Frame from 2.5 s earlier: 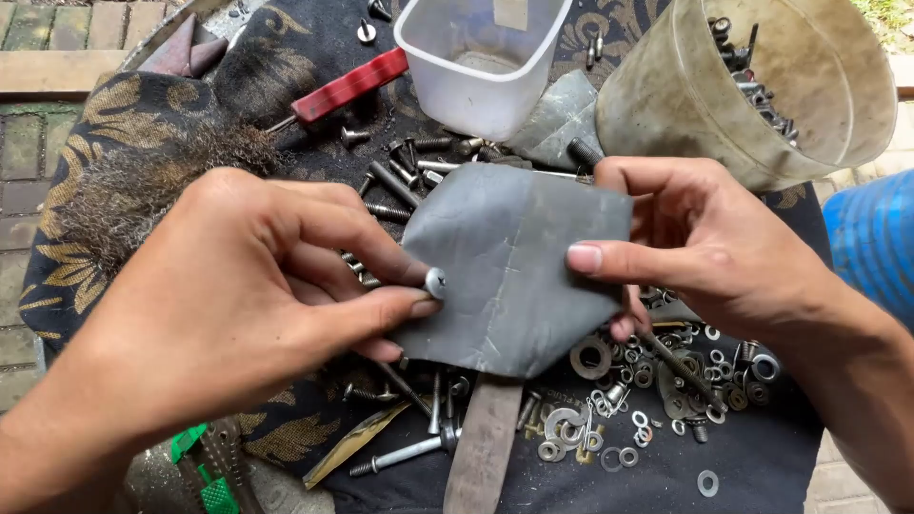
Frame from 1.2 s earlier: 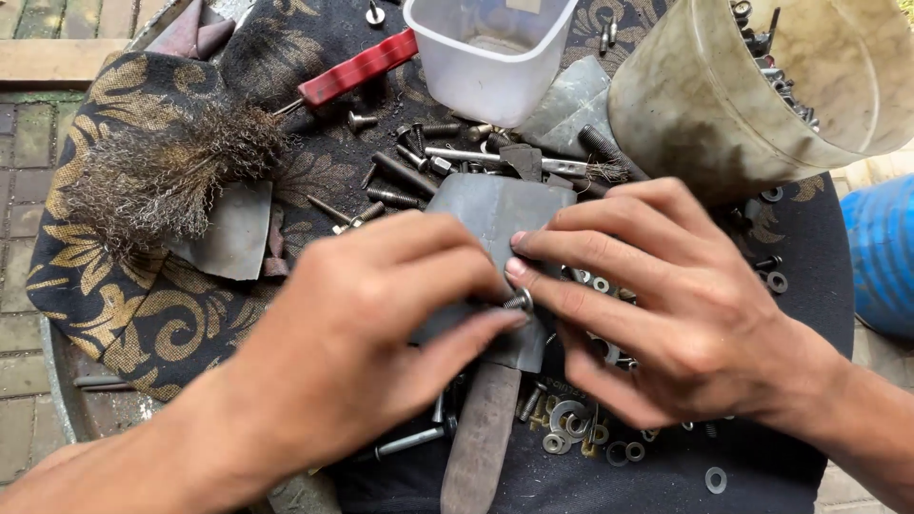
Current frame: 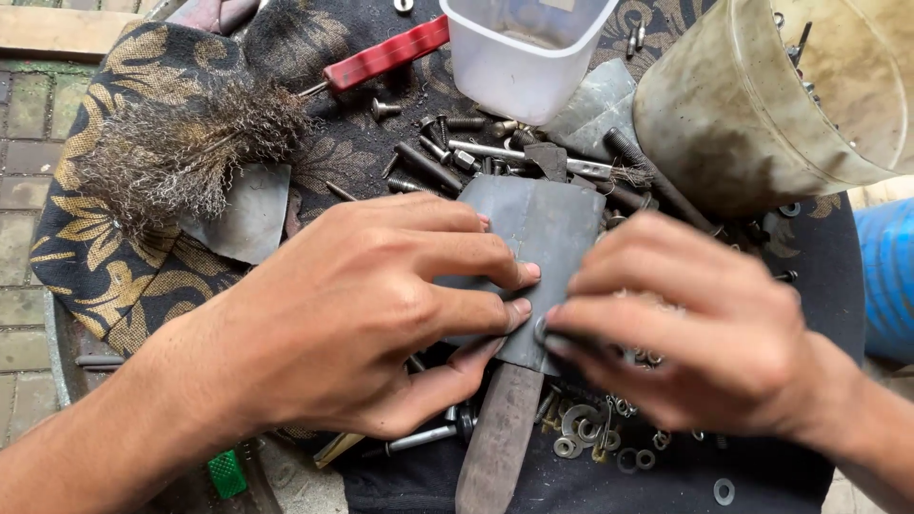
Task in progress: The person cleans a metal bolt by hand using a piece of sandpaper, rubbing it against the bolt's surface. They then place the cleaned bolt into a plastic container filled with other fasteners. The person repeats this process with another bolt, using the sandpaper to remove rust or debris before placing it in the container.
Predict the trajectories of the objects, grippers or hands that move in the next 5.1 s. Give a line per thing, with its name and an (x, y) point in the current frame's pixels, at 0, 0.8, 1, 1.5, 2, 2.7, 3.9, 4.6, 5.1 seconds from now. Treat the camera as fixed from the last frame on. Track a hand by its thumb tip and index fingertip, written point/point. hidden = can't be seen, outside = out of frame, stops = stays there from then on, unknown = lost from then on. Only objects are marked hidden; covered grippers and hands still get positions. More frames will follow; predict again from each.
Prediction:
short silver bolt with wide round head: (544, 331) (561, 326) (569, 243) (569, 249) hidden hidden hidden hidden hidden
left hand: (497, 349)/(513, 332) (485, 351)/(506, 329) (489, 351)/(514, 325) (485, 353)/(519, 324) (482, 357)/(522, 320) (481, 359)/(520, 326) (468, 358)/(513, 325) (473, 351)/(499, 331) (486, 362)/(492, 346)
right hand: (549, 341)/(563, 308) (552, 321)/(572, 312) (563, 245)/(584, 232) (574, 263)/(574, 238) (559, 344)/(532, 308) (570, 246)/(582, 243) (560, 382)/(552, 325) (557, 287)/(580, 277) (541, 364)/(583, 364)

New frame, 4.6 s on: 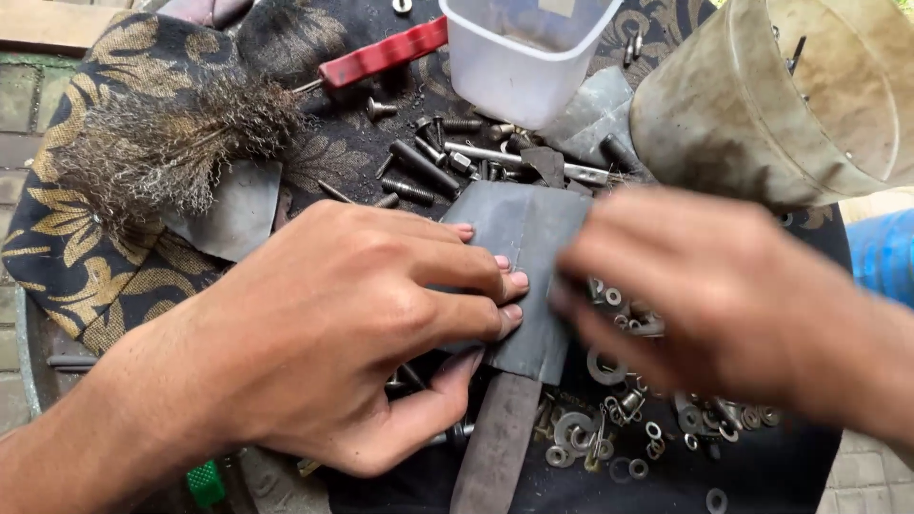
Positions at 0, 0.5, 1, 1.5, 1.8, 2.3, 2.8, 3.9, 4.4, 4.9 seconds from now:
short silver bolt with wide round head: hidden hidden (574, 279) (582, 243) (571, 270) (593, 320) (583, 305) (575, 270) (556, 317) (559, 322)
gray sandpaper sheet with tan backing: (518, 274) (525, 272) (536, 279) (533, 280) (532, 280) (531, 281) (528, 281) stops
left hand: (466, 360)/(493, 339) (480, 371)/(486, 355) (479, 372)/(525, 343) (476, 366)/(522, 338) (464, 364)/(525, 329) (464, 362)/(518, 335) (457, 361)/(514, 334) (459, 356)/(521, 330) (493, 353)/(537, 317) (462, 357)/(569, 305)
right hand: (553, 295)/(576, 285) (537, 374)/(579, 374) (573, 286)/(568, 262) (595, 257)/(593, 232) (578, 279)/(581, 252) (620, 323)/(591, 297) (600, 310)/(588, 298) (583, 278)/(590, 260) (563, 331)/(568, 302) (556, 330)/(573, 297)

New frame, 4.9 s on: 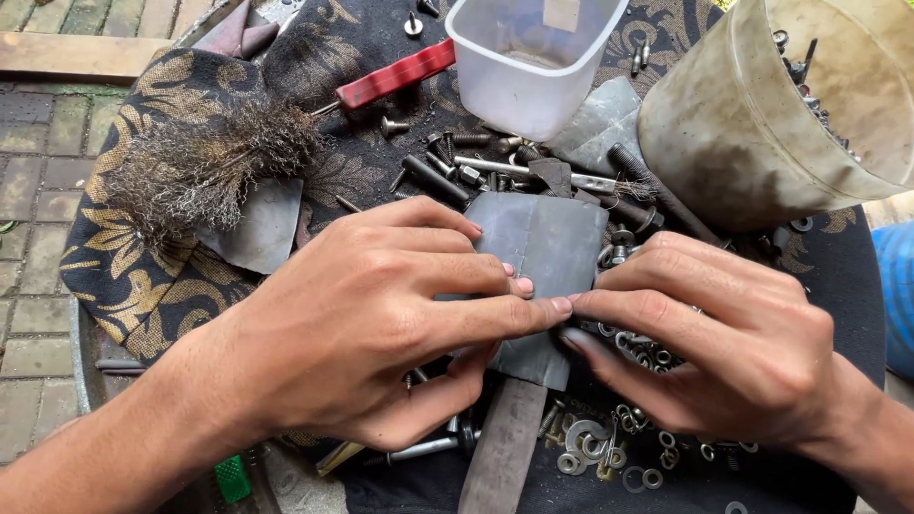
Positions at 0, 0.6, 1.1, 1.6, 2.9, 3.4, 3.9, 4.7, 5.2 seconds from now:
short silver bolt with wide round head: (563, 324) (574, 318) (586, 276) (577, 316) (580, 313) (581, 301) (565, 325) (576, 319) (568, 329)
right hand: (560, 332)/(576, 300) (569, 331)/(584, 299) (588, 288)/(600, 260) (573, 329)/(579, 300) (587, 319)/(583, 290) (590, 316)/(593, 292) (571, 337)/(577, 308) (579, 331)/(590, 303) (587, 353)/(587, 314)

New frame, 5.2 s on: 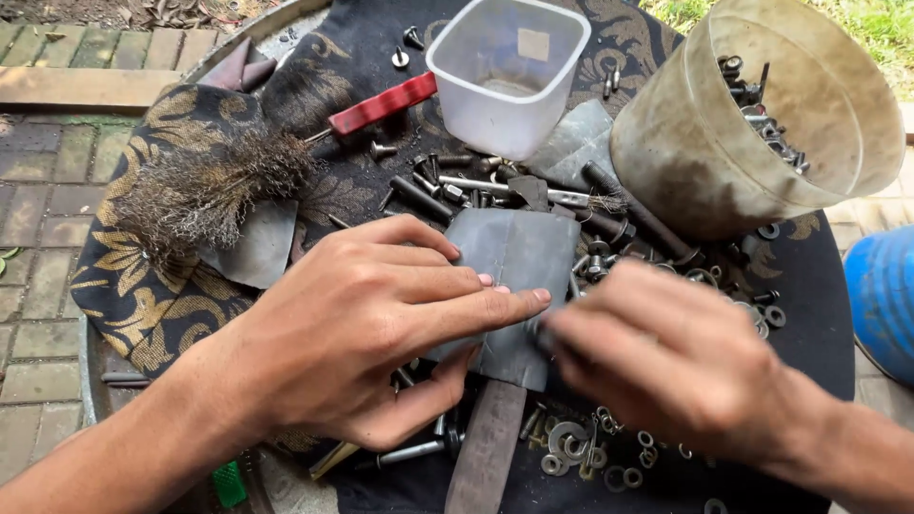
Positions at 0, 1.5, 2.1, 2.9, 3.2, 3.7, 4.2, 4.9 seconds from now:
short silver bolt with wide round head: (540, 330) (530, 296) (543, 347) (546, 353) (540, 361) (536, 361) (531, 369) (544, 380)
gray sandpaper sheet with tan backing: (507, 290) (579, 290) (683, 263) (655, 344) (635, 325) (636, 308) (624, 323) (640, 346)
left hand: (450, 357)/(544, 301) (525, 332)/(552, 279) (534, 338)/(544, 333) (544, 364)/(562, 322) (539, 359)/(552, 337) (542, 366)/(548, 345) (527, 374)/(544, 354) (539, 387)/(544, 359)
right hand: (557, 352)/(557, 316) (625, 263)/(619, 204) (659, 291)/(689, 275) (645, 406)/(591, 353) (610, 417)/(560, 368) (600, 389)/(555, 357) (589, 416)/(549, 378) (574, 427)/(545, 421)

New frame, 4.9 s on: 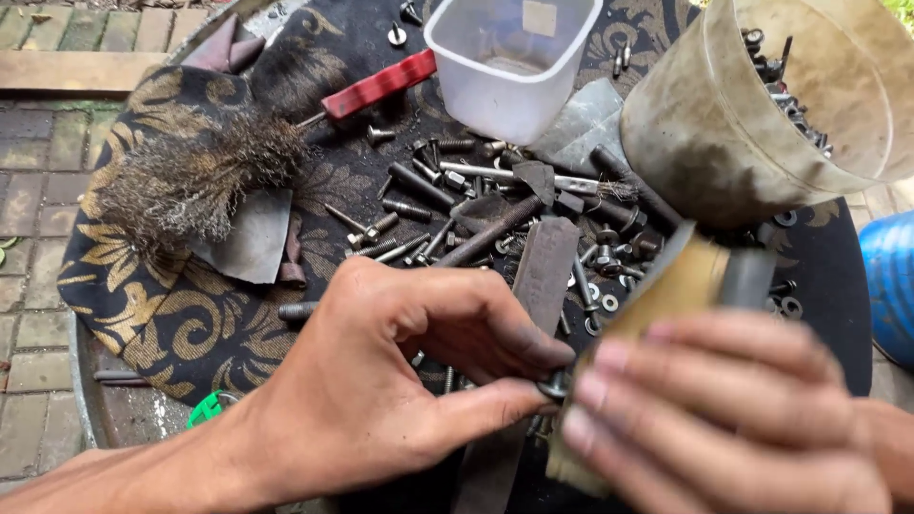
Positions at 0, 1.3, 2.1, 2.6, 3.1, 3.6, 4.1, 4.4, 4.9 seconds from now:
short silver bolt with wide round head: (554, 387) (551, 367) (579, 379) (584, 376) (581, 370) (579, 368) (589, 359) (590, 366) (590, 368)
gray sandpaper sheet with tan backing: (657, 350) (665, 339) (668, 343) (664, 361) (667, 355) (673, 321) (677, 337) (668, 361) (683, 322)
left hand: (549, 394)/(555, 366) (547, 381)/(564, 345) (571, 382)/(570, 366) (560, 375)/(562, 365) (561, 378)/(561, 367) (549, 366)/(562, 362) (539, 386)/(568, 366) (546, 448)/(578, 394) (569, 434)/(590, 399)
right hand: (585, 435)/(555, 430) (655, 449)/(581, 380) (625, 443)/(586, 404) (635, 463)/(583, 449) (622, 449)/(571, 432) (643, 432)/(580, 380) (628, 451)/(583, 406) (639, 442)/(586, 445) (663, 466)/(594, 431)

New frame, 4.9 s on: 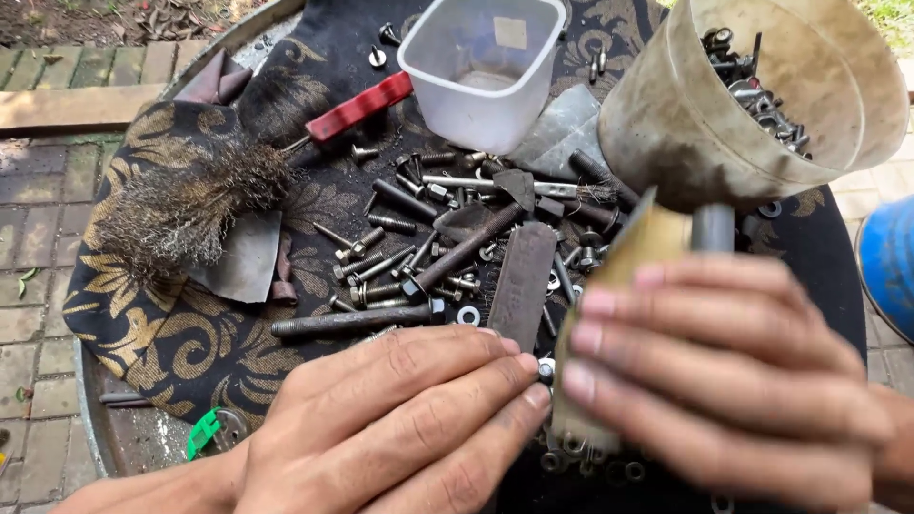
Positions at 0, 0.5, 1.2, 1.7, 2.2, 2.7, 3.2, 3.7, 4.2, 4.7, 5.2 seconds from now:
short silver bolt with wide round head: (546, 370) (548, 384) (564, 434) (568, 415) (574, 423) (545, 353) (521, 342) (500, 331) (480, 310) (480, 299) (486, 314)
gray sandpaper sheet with tan backing: (640, 321) (628, 336) (628, 386) (644, 380) (632, 392) (677, 363) (625, 348) (631, 328) (634, 346) (642, 348) (606, 330)
left hand: (523, 434)/(548, 400) (500, 449)/(540, 405) (516, 498)/(564, 449) (547, 478)/(561, 433) (561, 472)/(569, 433) (540, 383)/(534, 333) (508, 359)/(507, 337) (500, 348)/(499, 312) (476, 315)/(490, 295) (484, 313)/(483, 278) (481, 320)/(496, 297)
right hand: (625, 462)/(560, 431) (634, 442)/(573, 393) (636, 509)/(576, 459) (666, 473)/(589, 398) outside/(604, 442) (614, 347)/(611, 309) (572, 321)/(568, 304) (578, 295)/(577, 278) (587, 324)/(578, 299) (609, 360)/(576, 307) (562, 310)/(556, 288)

